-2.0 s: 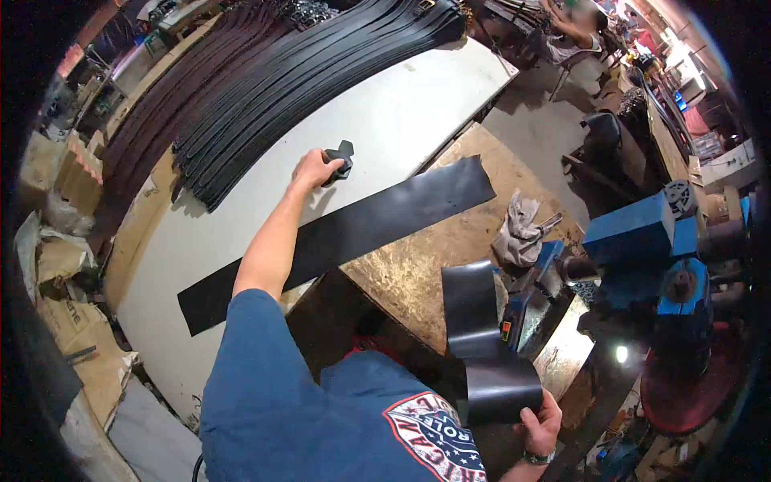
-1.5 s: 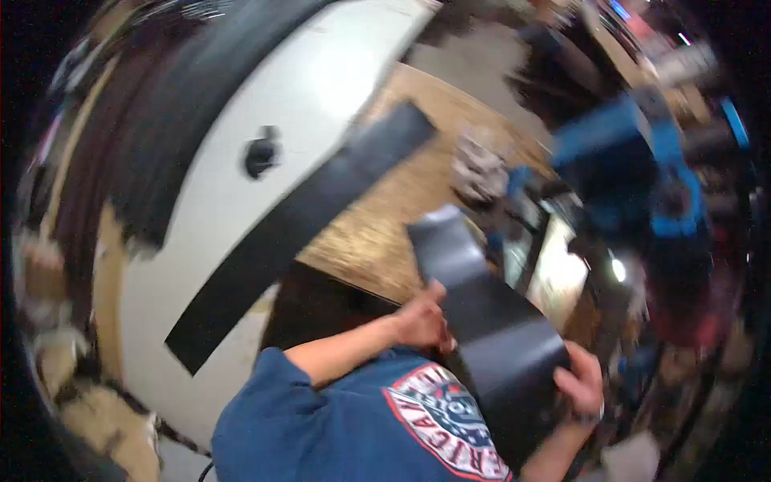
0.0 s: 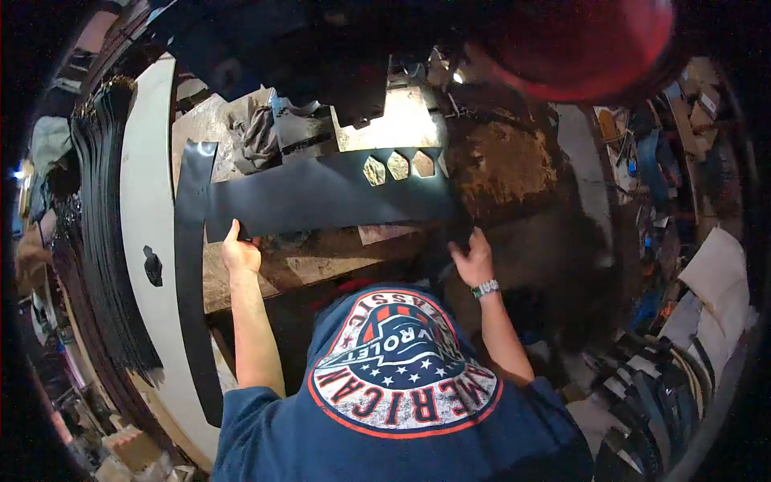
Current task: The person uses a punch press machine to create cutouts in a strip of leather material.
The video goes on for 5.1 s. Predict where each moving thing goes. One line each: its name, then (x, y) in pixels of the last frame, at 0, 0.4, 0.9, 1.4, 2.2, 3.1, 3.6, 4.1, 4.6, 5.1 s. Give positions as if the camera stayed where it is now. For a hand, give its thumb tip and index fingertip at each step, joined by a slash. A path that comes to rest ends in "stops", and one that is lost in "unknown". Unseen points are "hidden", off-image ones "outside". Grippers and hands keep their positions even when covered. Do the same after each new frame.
wide black leather strip with cutouts: (367, 195) (384, 180) (377, 175) (382, 165) (385, 148) (361, 150) (361, 152) (362, 154) (364, 151) (387, 149)
left hand: (233, 219)/(236, 213) (238, 218)/(246, 211) (274, 192)/(264, 184) (304, 155)/(288, 150) (300, 128)/(281, 139) (297, 132)/(291, 128) (294, 137)/(285, 135) (294, 133)/(284, 134) (300, 134)/(290, 133) (304, 132)/(294, 134)
right hand: (452, 251)/(463, 230) (551, 182)/(553, 151) (475, 183)/(467, 187) (461, 167)/(458, 169) (455, 148)/(456, 151) (461, 147)/(450, 149) (465, 150)/(458, 151) (476, 153)/(465, 153) (466, 149)/(460, 154) (458, 148)/(460, 158)

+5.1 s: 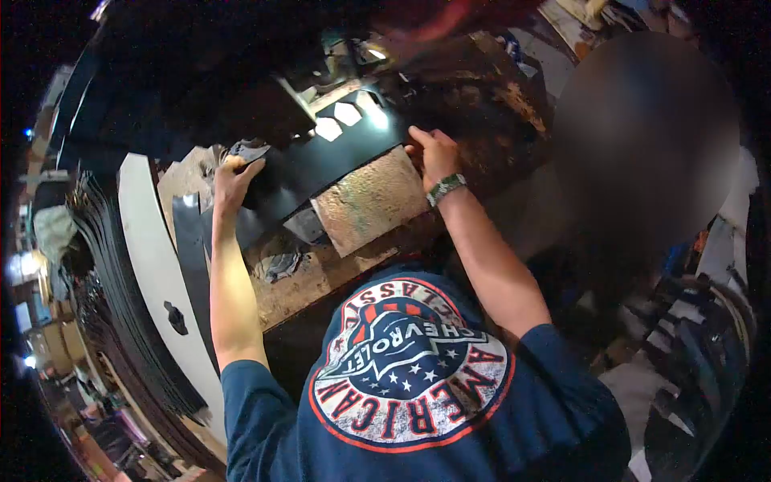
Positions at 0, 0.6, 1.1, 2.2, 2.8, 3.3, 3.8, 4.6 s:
wide black leather strip with cutouts: (341, 153) (337, 155) (340, 151) (343, 155) (336, 187) (345, 208) (343, 209) (347, 198)
left hand: (260, 163)/(254, 167) (260, 162)/(251, 170) (260, 163)/(251, 170) (259, 164)/(249, 167) (272, 208)/(270, 202) (282, 230)/(275, 228) (282, 207)/(260, 205) (298, 197)/(285, 186)
right hand: (413, 129)/(419, 138) (415, 126)/(420, 135) (415, 127)/(418, 135) (368, 100)/(375, 105) (359, 189)/(364, 172) (345, 197)/(351, 183) (300, 150)/(323, 127) (308, 148)/(324, 130)

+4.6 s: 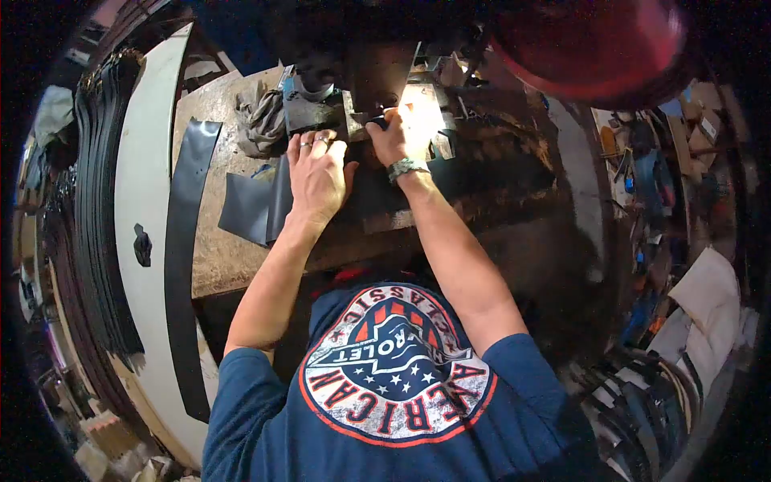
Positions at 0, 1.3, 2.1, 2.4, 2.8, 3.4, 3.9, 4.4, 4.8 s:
wide black leather strip with cutouts: (376, 188) (376, 188) (380, 193) (383, 191) (382, 189) (376, 144) (374, 139) (370, 134) (381, 143)
small black leather cutout piece: (379, 120) (132, 243) hidden hidden hidden hidden hidden hidden hidden
left hand: (351, 163)/(344, 147) (130, 248)/(127, 252) (295, 185)/(289, 163) (305, 196)/(295, 177) (308, 191)/(297, 181) (287, 121)/(277, 131) (285, 110)/(275, 122) stops
right hand: (369, 123)/(388, 115) (463, 189)/(460, 189) (483, 171)/(465, 165) (472, 170)/(459, 164) (465, 176)/(464, 172) (468, 146)/(470, 151) (462, 139)/(464, 153) stops

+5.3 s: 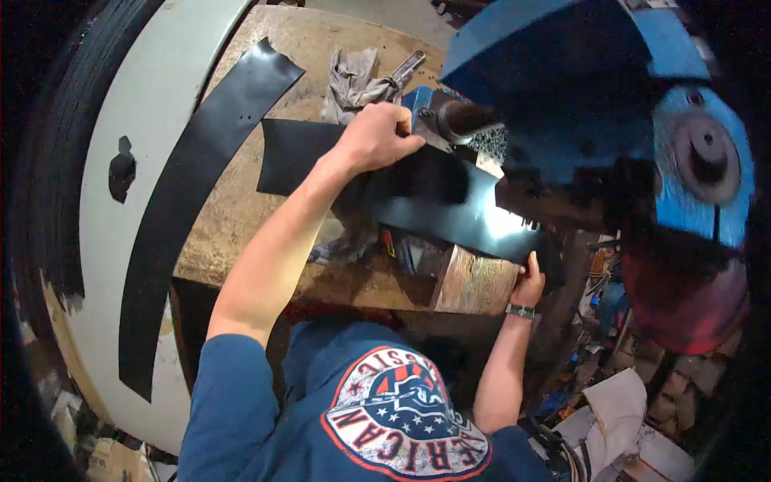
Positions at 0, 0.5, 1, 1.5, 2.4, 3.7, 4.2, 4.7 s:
wide black leather strip with cutouts: (464, 211) (465, 217) (461, 213) (459, 203) (448, 191) (429, 227) (428, 233) (438, 225)
left hand: (418, 141)/(399, 135) (416, 143)/(402, 137) (420, 139)/(402, 135) (424, 139)/(404, 137) (429, 144)/(410, 144) (419, 200)/(401, 189) (430, 208)/(410, 192) (463, 221)/(463, 203)
right hand: (534, 252)/(529, 255) (535, 252)/(530, 253) (533, 252)/(528, 255) (536, 254)/(534, 264) (564, 278)/(552, 275) (506, 276)/(514, 278) (502, 237)/(513, 226) (492, 196)/(502, 197)

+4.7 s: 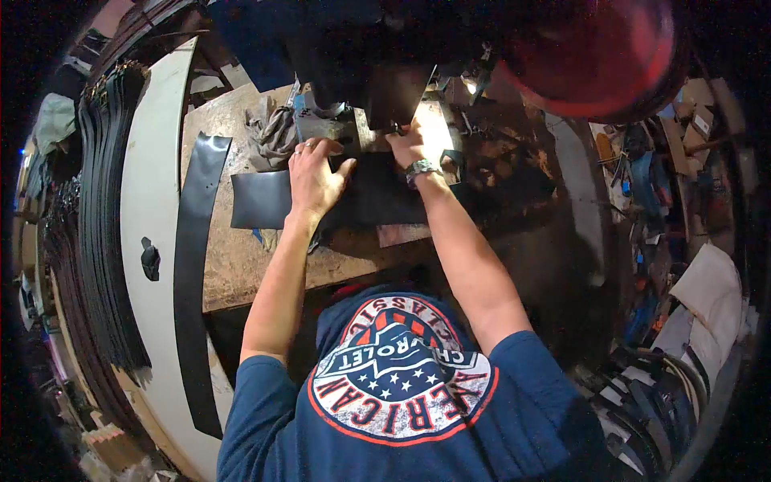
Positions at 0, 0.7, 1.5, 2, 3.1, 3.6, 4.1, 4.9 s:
wide black leather strip with cutouts: (385, 190) (385, 190) (385, 190) (385, 190) (389, 164) (385, 153) (384, 152) (392, 152)
small black leather cutout piece: (399, 129) (202, 238) (139, 273) hidden hidden hidden hidden hidden
left hand: (348, 161)/(336, 149) (204, 242)/(202, 240) (147, 239)/(139, 239) (274, 222)/(263, 207) (316, 144)/(302, 146) (309, 131)/(298, 137) (311, 128)/(295, 136) (314, 132)/(302, 131)
right hand: (390, 133)/(405, 129) (378, 243)/(373, 237) (347, 274)/(349, 272) (484, 224)/(469, 235) (485, 172)/(481, 178) (467, 171)/(464, 176) stops

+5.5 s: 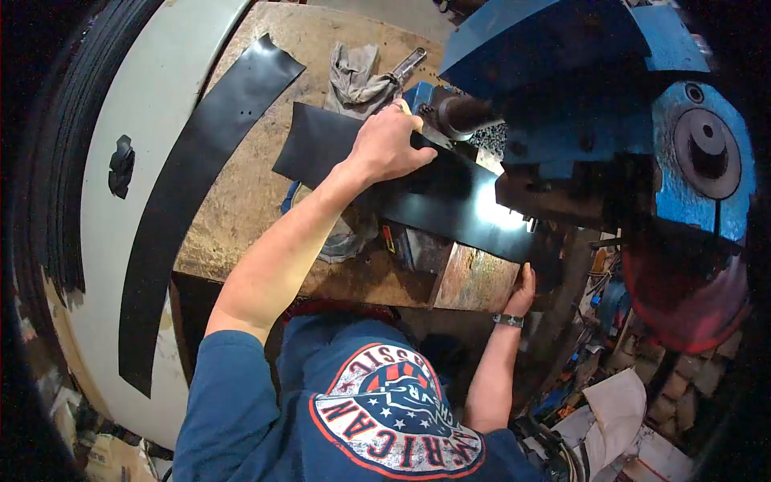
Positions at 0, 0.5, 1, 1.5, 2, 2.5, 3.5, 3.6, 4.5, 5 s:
wide black leather strip with cutouts: (464, 207) (466, 201) (459, 194) (461, 197) (461, 198) (462, 202) (449, 259) (449, 245) stops
left hand: (430, 153)/(415, 135) (434, 150)/(418, 135) (438, 153)/(418, 140) (443, 155)/(422, 144) (443, 156)/(422, 146) (441, 158)/(427, 142) (429, 218)/(413, 196) (449, 213)/(440, 181) (454, 219)/(457, 199) (480, 332)/(475, 309)
right hand: (530, 264)/(522, 265) (529, 264)/(519, 261) (529, 265)/(521, 266) (527, 263)/(519, 263) (545, 273)/(536, 268) (587, 238)/(578, 231) (510, 276)/(516, 272) (504, 251)/(513, 246) (499, 196)/(510, 191) (499, 316)/(500, 310)

